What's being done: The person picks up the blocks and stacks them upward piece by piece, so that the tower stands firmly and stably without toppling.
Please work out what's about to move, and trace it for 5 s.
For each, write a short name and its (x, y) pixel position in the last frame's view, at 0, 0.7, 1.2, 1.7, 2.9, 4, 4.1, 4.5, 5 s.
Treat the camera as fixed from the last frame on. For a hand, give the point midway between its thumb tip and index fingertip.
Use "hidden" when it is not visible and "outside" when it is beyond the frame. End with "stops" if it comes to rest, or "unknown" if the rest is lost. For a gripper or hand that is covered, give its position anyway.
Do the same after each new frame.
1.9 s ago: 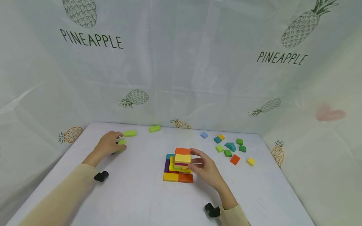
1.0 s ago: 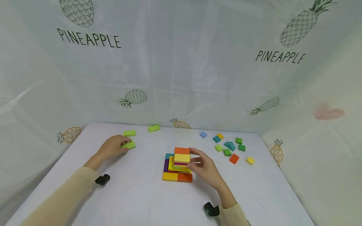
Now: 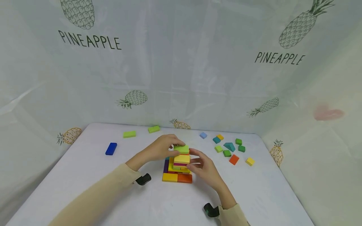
lime green rectangular block: (154, 129) (154, 129) (154, 129) hidden (153, 132) (180, 151) (180, 153) (182, 156) (182, 155)
left hand: (183, 152) (184, 153) (184, 152) (162, 134) (152, 133) (176, 154) (178, 156) (181, 160) (181, 159)

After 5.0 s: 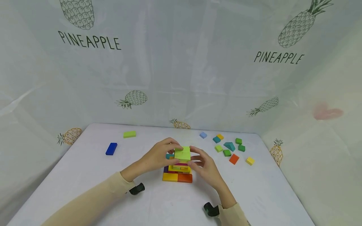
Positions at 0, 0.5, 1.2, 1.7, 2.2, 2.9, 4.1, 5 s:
lime green rectangular block: (130, 134) (130, 134) (130, 134) (130, 134) (130, 134) (156, 133) (183, 148) (183, 148)
left hand: (181, 158) (181, 158) (162, 138) (133, 131) (127, 135) (155, 136) (183, 150) (183, 150)

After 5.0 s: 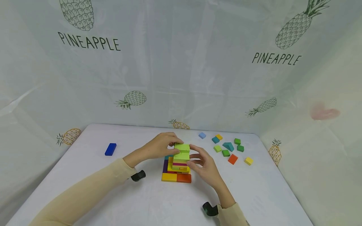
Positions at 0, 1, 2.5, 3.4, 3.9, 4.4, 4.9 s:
dark blue rectangular block: (110, 149) hidden (132, 147) (180, 153) stops
left hand: (182, 150) (135, 141) (130, 149) (180, 156) (182, 157) (181, 154) (179, 152)

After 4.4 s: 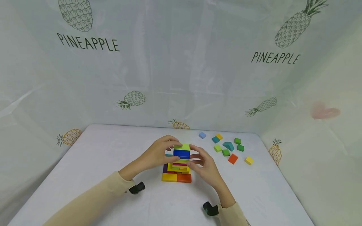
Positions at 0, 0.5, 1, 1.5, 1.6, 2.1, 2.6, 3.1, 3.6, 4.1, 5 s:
yellow square block: (249, 161) (249, 161) (249, 161) (249, 161) (249, 161) (249, 161) (249, 160) (249, 159) (250, 159) (211, 142) (179, 145)
right hand: (188, 156) (189, 156) (188, 156) (188, 156) (188, 156) (197, 152) (237, 151) (251, 161) (253, 163) (213, 146) (180, 148)

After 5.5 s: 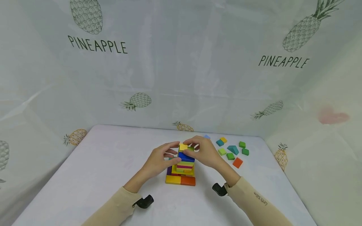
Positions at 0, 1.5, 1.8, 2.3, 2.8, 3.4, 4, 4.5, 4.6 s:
green square block: (230, 156) (231, 156) (229, 155) (225, 149) (194, 147) (191, 147) stops
right hand: (184, 150) (231, 155) (231, 158) (228, 151) (196, 150) (192, 151) (195, 149) (241, 148) (246, 149)

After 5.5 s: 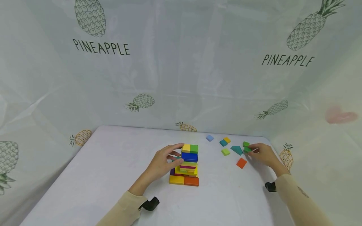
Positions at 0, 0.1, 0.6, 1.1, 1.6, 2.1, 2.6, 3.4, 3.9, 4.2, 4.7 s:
dark green square block: (247, 150) (244, 146) (203, 151) (191, 155) (188, 155) stops
right hand: (251, 152) (247, 149) (207, 154) (192, 160) (190, 159) (188, 159) (188, 159) (218, 148) (227, 151) (227, 154) (225, 155)

